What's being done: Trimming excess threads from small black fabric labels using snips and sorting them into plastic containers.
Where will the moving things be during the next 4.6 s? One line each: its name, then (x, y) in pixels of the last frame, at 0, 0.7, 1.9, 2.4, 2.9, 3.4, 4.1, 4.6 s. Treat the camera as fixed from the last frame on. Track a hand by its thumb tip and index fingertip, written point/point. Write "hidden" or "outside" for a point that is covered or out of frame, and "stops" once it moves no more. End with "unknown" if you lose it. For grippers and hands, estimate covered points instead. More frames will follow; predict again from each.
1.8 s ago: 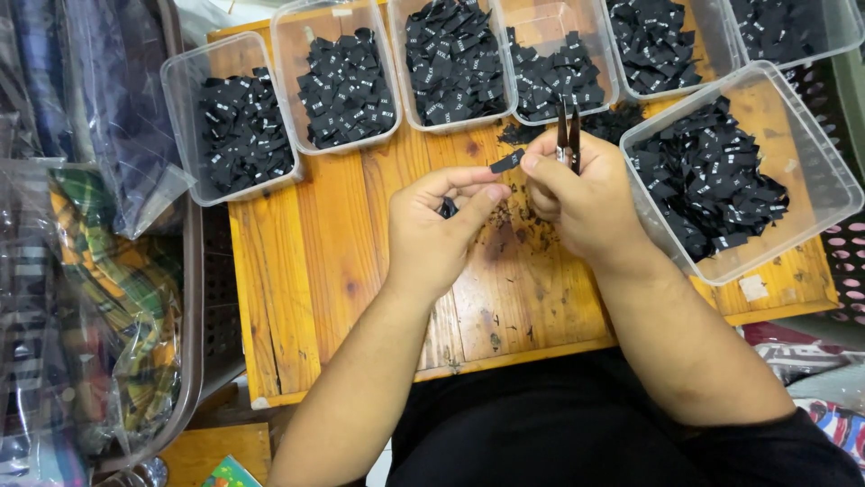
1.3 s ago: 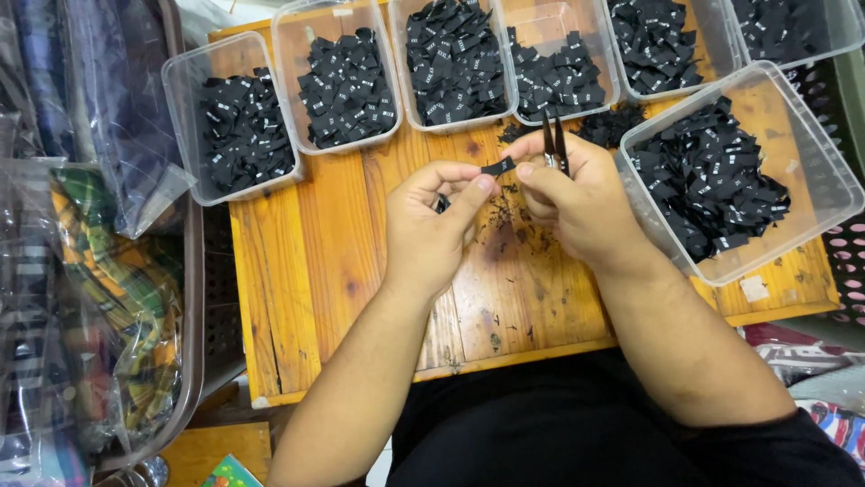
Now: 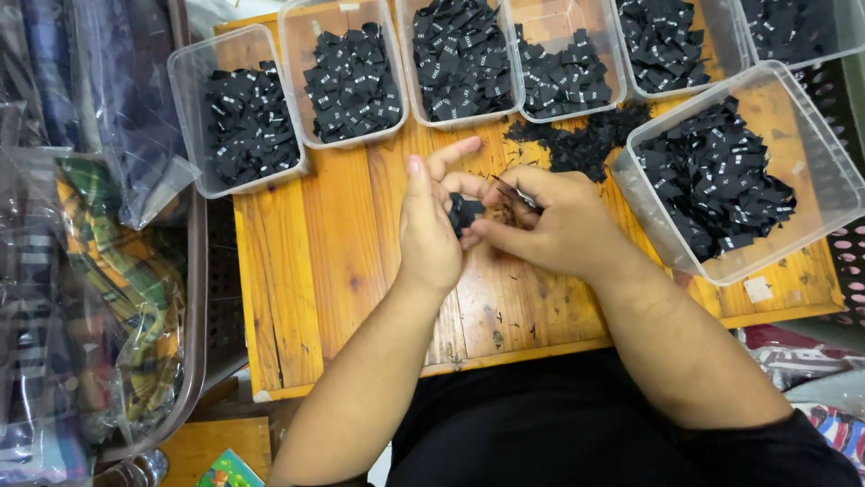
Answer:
black metal thread snips: (518, 196) (535, 179) (556, 155) (560, 161) (561, 158) (535, 173) (495, 178) (495, 177)
bunch of black fabric labels: (464, 212) (460, 214) (446, 195) (451, 204) (456, 205) (436, 195) (439, 197) (442, 199)
small black fabric label: hidden (478, 194) (489, 167) (501, 177) (509, 181) (475, 165) (477, 164) (483, 168)
left hand: (407, 161)/(475, 140) (424, 165)/(482, 161) (485, 170)/(486, 168) (496, 181)/(496, 172) (504, 186)/(502, 179) (474, 170)/(473, 162) (476, 172)/(473, 163) (483, 173)/(480, 165)
right hand: (476, 223)/(487, 202) (495, 192)/(494, 183) (511, 178)/(506, 169) (512, 179)/(513, 173) (522, 165)/(520, 162) (539, 157)/(500, 175) (500, 177)/(500, 211) (502, 176)/(500, 212)

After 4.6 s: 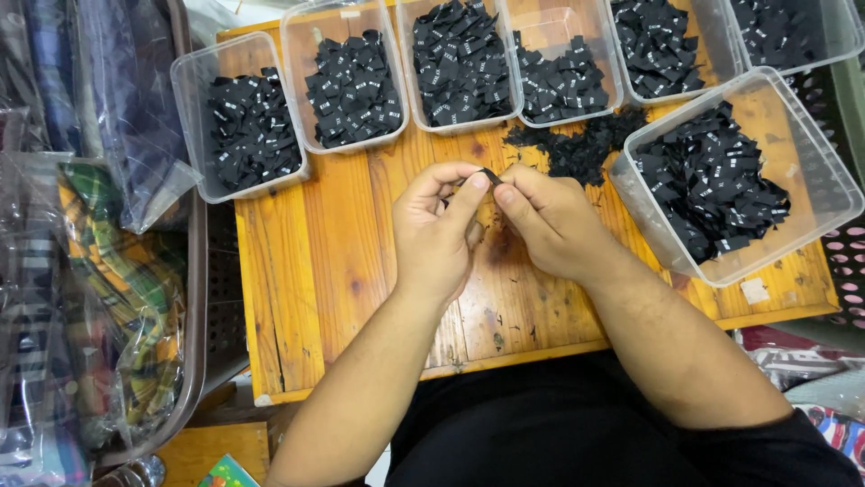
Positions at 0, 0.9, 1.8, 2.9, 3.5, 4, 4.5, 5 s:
black metal thread snips: (496, 181) (496, 182) (498, 183) (524, 168) (557, 153) (562, 145) (557, 153) (525, 201)
bunch of black fabric labels: (443, 203) (443, 205) (446, 207) (444, 204) (450, 207) (448, 204) (459, 214) (468, 223)
small black fabric label: (484, 172) (485, 173) (487, 175) (488, 169) (515, 177) (509, 170) hidden hidden
left hand: (483, 177)/(481, 169) (481, 182)/(478, 175) (487, 186)/(484, 179) (488, 174)/(484, 158) (501, 181)/(505, 190) (499, 182)/(496, 173) (359, 129)/(351, 111) (425, 169)/(474, 134)
right hand: (503, 179)/(501, 215) (502, 179)/(504, 215) (505, 180)/(502, 214) (520, 170)/(506, 178) (527, 165)/(525, 176) (529, 157)/(529, 163) (528, 158)/(520, 169) (489, 213)/(488, 196)

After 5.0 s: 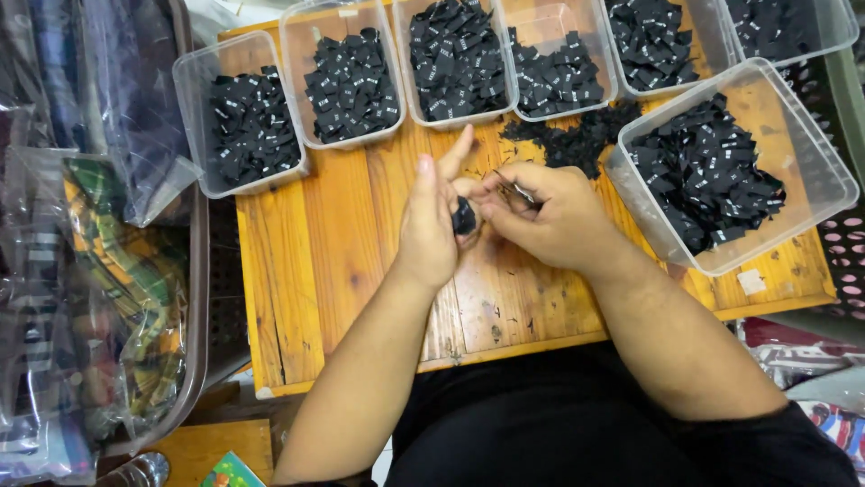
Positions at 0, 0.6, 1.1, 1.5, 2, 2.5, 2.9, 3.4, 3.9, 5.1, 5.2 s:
black metal thread snips: (519, 193) (519, 195) (503, 211) (495, 209) (494, 211) (561, 137) (562, 142) (745, 132) (512, 228) (566, 183) (562, 178)
bunch of black fabric labels: (464, 216) (462, 208) (458, 184) (464, 186) (471, 185) (490, 205) (488, 204) (485, 203) (481, 189) (469, 202) (467, 200)
small black fabric label: hidden hidden hidden hidden hidden (508, 168) (506, 169) (707, 106) hidden hidden hidden
small black fabric label: hidden hidden (462, 216) (471, 216) (471, 226) (476, 231) (481, 236) (480, 233) (477, 223) (504, 173) (505, 171)
left hand: (421, 162)/(469, 130) (414, 163)/(484, 151) (399, 164)/(468, 142) (406, 167)/(475, 147) (411, 163)/(482, 149) (487, 187)/(504, 175) (505, 186)/(509, 178) (454, 176)/(502, 177) (417, 174)/(484, 152) (506, 181)/(500, 171) (505, 180)/(501, 164)
right hand: (484, 206)/(482, 190) (479, 196)/(476, 197) (467, 215)/(472, 203) (483, 209)/(476, 199) (485, 212)/(482, 207) (518, 164)/(518, 162) (515, 165)/(514, 165) (718, 115)/(719, 102) (483, 240)/(491, 229) (529, 176)/(525, 169) (534, 178)/(525, 168)

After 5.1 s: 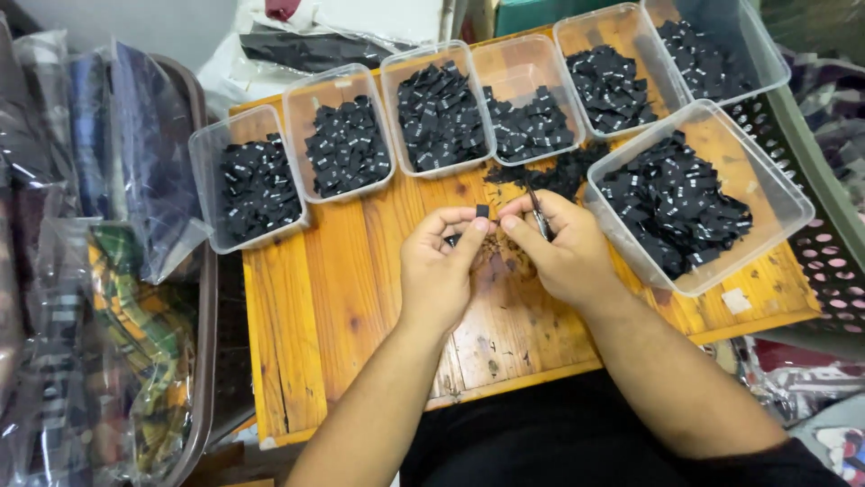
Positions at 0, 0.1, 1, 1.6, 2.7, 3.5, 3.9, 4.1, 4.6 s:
black metal thread snips: (539, 216) (535, 212) (504, 227) stops
right hand: (505, 213)/(501, 207) (510, 214)/(501, 205) (499, 229)/(487, 234) stops

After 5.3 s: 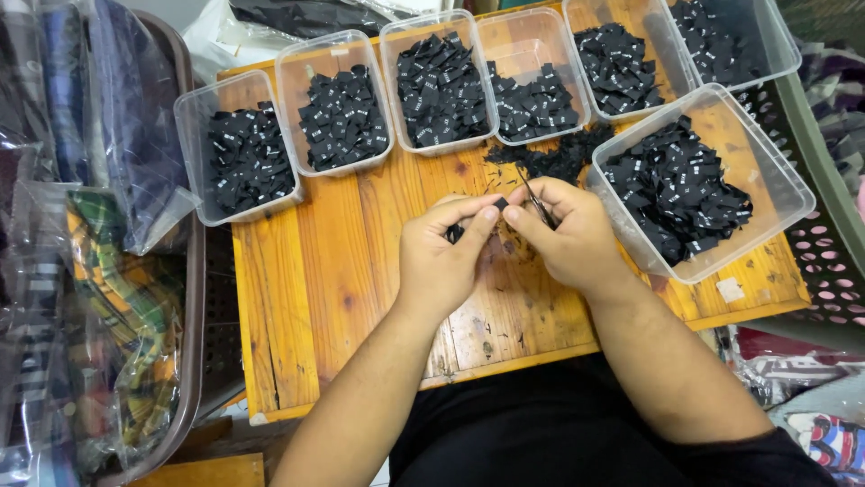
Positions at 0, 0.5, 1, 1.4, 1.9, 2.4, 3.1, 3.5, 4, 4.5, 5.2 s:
black metal thread snips: (541, 207) (557, 183) (545, 206) (535, 208) (540, 209) (541, 210) (505, 209) (497, 217) (497, 215) (504, 208) (497, 213)
bunch of black fabric labels: (454, 233) (450, 225) (452, 229) (446, 229) (448, 229) (448, 232) (433, 226) (432, 229) (433, 229) (432, 228) (445, 232)
small black fabric label: (500, 204) (509, 196) (504, 205) (495, 211) (503, 203) (501, 218) (478, 205) stops
left hand: (499, 210)/(504, 194) (487, 205)/(495, 198) (499, 219)/(495, 213) (491, 217)/(488, 208) (497, 211)/(496, 201) (494, 219)/(492, 217) (479, 207)/(477, 204) (482, 209)/(477, 206) (486, 211)/(481, 206) (480, 207)/(478, 202) (478, 208)/(481, 206)
right hand: (510, 208)/(507, 202) (524, 190)/(522, 192) (517, 203)/(510, 177) (508, 216)/(506, 211) (506, 211)/(506, 209) (506, 221)/(506, 211) (516, 215)/(492, 227) (499, 216)/(489, 240) (499, 213)/(493, 238) (510, 204)/(502, 236) (496, 215)/(494, 238)

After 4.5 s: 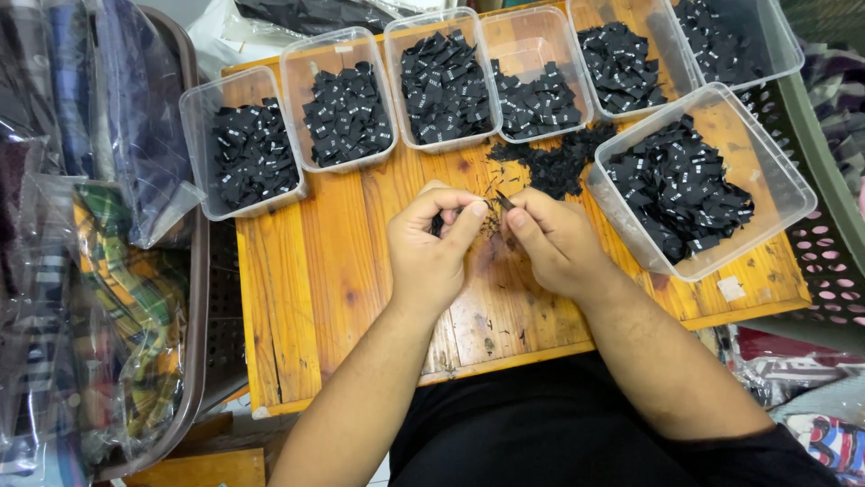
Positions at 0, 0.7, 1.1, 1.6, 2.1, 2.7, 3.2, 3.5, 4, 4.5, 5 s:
black metal thread snips: (508, 206) (502, 210) (502, 211) (501, 209) (501, 209) (500, 208) (501, 211) (519, 191) (515, 191) (510, 229) (527, 216)
bunch of black fabric labels: (437, 225) (449, 228) (450, 228) (448, 228) (448, 228) (446, 228) (445, 232) (430, 224) (345, 188) (469, 232) (486, 236)
left hand: (485, 204)/(483, 199) (482, 205)/(486, 203) (485, 206)/(486, 203) (485, 203)/(484, 201) (485, 204)/(484, 201) (483, 201)/(482, 201) (489, 206)/(488, 205) (480, 194)/(477, 187) (316, 130)/(348, 117) (436, 177)/(500, 177) (454, 173)/(519, 175)
right hand: (515, 202)/(506, 233) (501, 212)/(498, 235) (500, 212)/(500, 232) (502, 210)/(500, 234) (506, 209)/(504, 235) (507, 210)/(503, 236) (506, 209)/(503, 239) (524, 198)/(507, 217) (521, 193)/(503, 211) (478, 234)/(478, 209) (491, 216)/(493, 213)

